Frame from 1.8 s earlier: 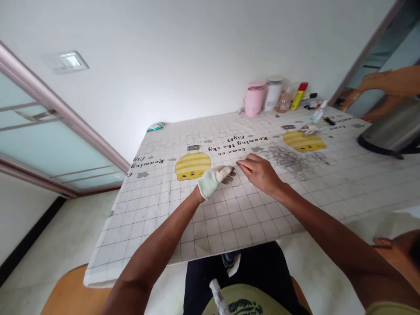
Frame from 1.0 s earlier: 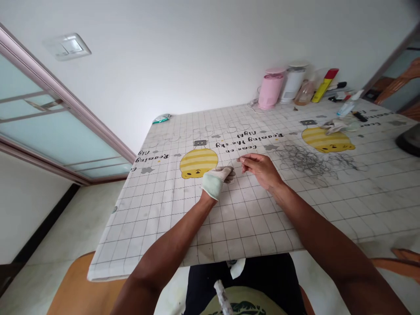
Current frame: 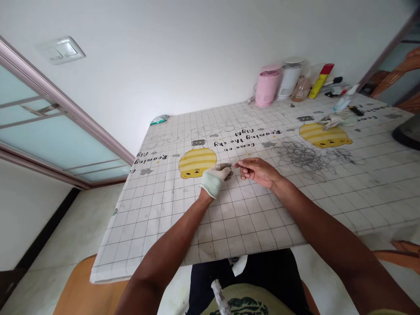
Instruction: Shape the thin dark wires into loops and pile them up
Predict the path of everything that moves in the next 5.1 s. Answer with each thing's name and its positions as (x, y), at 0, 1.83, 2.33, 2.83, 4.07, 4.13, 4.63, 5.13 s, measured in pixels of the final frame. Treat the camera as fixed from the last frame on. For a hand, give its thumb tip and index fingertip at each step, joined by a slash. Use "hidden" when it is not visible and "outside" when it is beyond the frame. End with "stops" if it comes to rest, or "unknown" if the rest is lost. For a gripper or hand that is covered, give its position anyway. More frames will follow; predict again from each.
left hand: (230, 168)/(233, 166) (233, 175)/(235, 170) (225, 169)/(228, 163) (229, 169)/(232, 165) (232, 168)/(235, 171) (231, 168)/(236, 172) (235, 168)/(239, 173) (250, 176)/(251, 180)
right hand: (240, 162)/(236, 167) (234, 169)/(236, 172) (239, 169)/(235, 156) (240, 165)/(231, 163) (237, 164)/(233, 153) (236, 165)/(232, 154) (231, 167)/(230, 169) (237, 158)/(235, 160)

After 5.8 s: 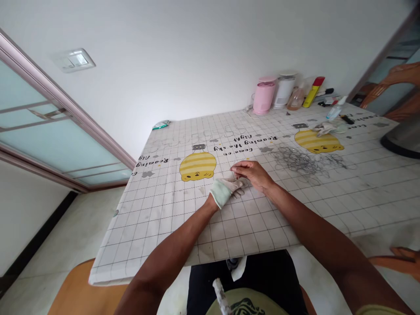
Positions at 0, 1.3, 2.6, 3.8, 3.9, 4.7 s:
thin dark wire: (234, 173) (236, 172) (230, 168) (251, 126) (251, 126) hidden
left hand: (243, 181)/(244, 185) (229, 175)/(230, 179) (218, 164)/(222, 166) (220, 169)/(222, 168) stops
right hand: (232, 170)/(232, 170) (241, 166)/(249, 172) (238, 170)/(234, 172) (257, 124)/(253, 126) (257, 124)/(254, 126) (282, 138)/(280, 140)

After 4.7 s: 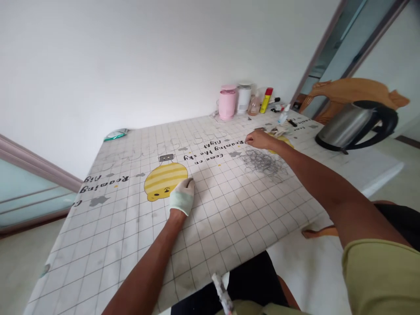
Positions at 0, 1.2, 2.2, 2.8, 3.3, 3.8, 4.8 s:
thin dark wire: hidden (250, 173) (304, 154) (329, 145) (313, 159) (271, 209) (233, 193)
left hand: (192, 181)/(194, 179) (192, 182)/(194, 179) (192, 183)/(195, 179) (193, 183)/(195, 179) (193, 183)/(194, 180) (193, 183)/(195, 180) (220, 196)/(220, 182)
right hand: (248, 142)/(245, 144) (254, 177)/(254, 178) (311, 146)/(308, 150) (344, 137)/(336, 136) (322, 145)/(321, 145) (271, 216)/(267, 201) (242, 193)/(241, 195)

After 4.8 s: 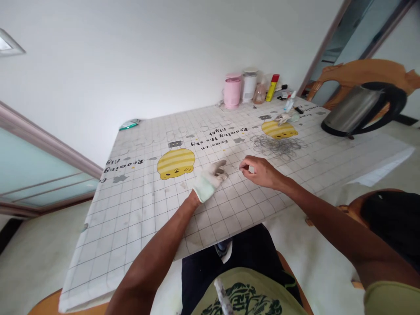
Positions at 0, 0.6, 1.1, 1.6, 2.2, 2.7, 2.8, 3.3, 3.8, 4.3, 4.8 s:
thin dark wire: (235, 171) (222, 161) (215, 161) (213, 161) (214, 161) (216, 158) (215, 158) (213, 159) (213, 156) (212, 160) (219, 158)
left hand: (224, 173)/(224, 162) (216, 168)/(218, 170) (208, 164)/(211, 164) (208, 164)/(211, 164) (211, 163)/(213, 165) (213, 167)/(214, 160) (214, 167)/(215, 160) (208, 164)/(208, 158) (210, 163)/(210, 158) (210, 165)/(211, 160) (219, 166)/(221, 167)
right hand: (243, 170)/(242, 172) (226, 158)/(229, 162) (221, 159)/(221, 160) (217, 162)/(218, 162) (218, 158)/(217, 160) (219, 158)/(218, 164) (219, 158)/(217, 164) (223, 157)/(220, 150) (217, 156)/(214, 156) (219, 161)/(212, 161) (222, 152)/(219, 152)

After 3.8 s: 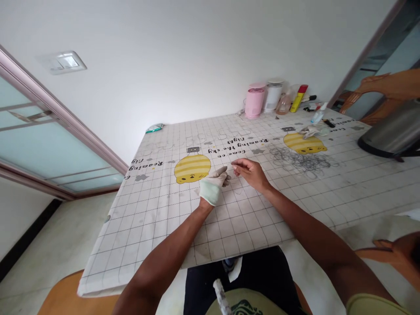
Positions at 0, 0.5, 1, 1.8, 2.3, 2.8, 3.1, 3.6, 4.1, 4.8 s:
thin dark wire: (230, 166) (229, 169) (236, 169) (230, 177) (233, 175) (235, 173) (231, 174) (228, 181) (228, 178) (238, 166)
left hand: (227, 173)/(227, 167) (226, 174)/(227, 169) (235, 177)/(237, 177) (242, 181)/(239, 185) (233, 180)/(233, 185) (229, 175)/(232, 179) (224, 170)/(226, 169) (227, 173)/(230, 174) (223, 171)/(224, 171) (219, 168)/(221, 172)
right hand: (234, 167)/(232, 166) (236, 172)/(229, 171) (240, 163)/(237, 162) (230, 173)/(227, 172) (236, 171)/(235, 172) (240, 171)/(239, 172) (238, 175)/(236, 177) (230, 183)/(230, 187) (231, 182)/(231, 185) (242, 164)/(241, 166)

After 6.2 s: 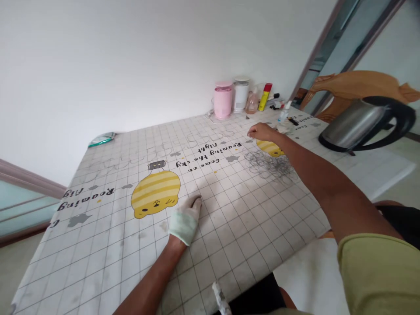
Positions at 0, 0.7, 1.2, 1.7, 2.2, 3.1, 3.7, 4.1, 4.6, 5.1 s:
thin dark wire: hidden (258, 148) (290, 152) (207, 186) (197, 191) (196, 192) (193, 192) (194, 191) (188, 190) (192, 191)
left hand: (198, 200)/(201, 197) (199, 199)/(204, 196) (198, 199)/(202, 195) (194, 197)/(193, 185) (202, 200)/(196, 189) (198, 198)/(198, 191) (188, 198)/(193, 190) (192, 201)/(197, 191) (186, 197)/(189, 187) (189, 200)/(193, 190)
right hand: (249, 134)/(248, 136) (258, 143)/(259, 143) (289, 139)/(296, 144) (211, 186)/(215, 186) (196, 191)/(200, 192) (195, 190)/(197, 192) (196, 195)/(195, 197) (198, 195)/(197, 198) (194, 196)/(187, 193) (197, 195)/(194, 197)

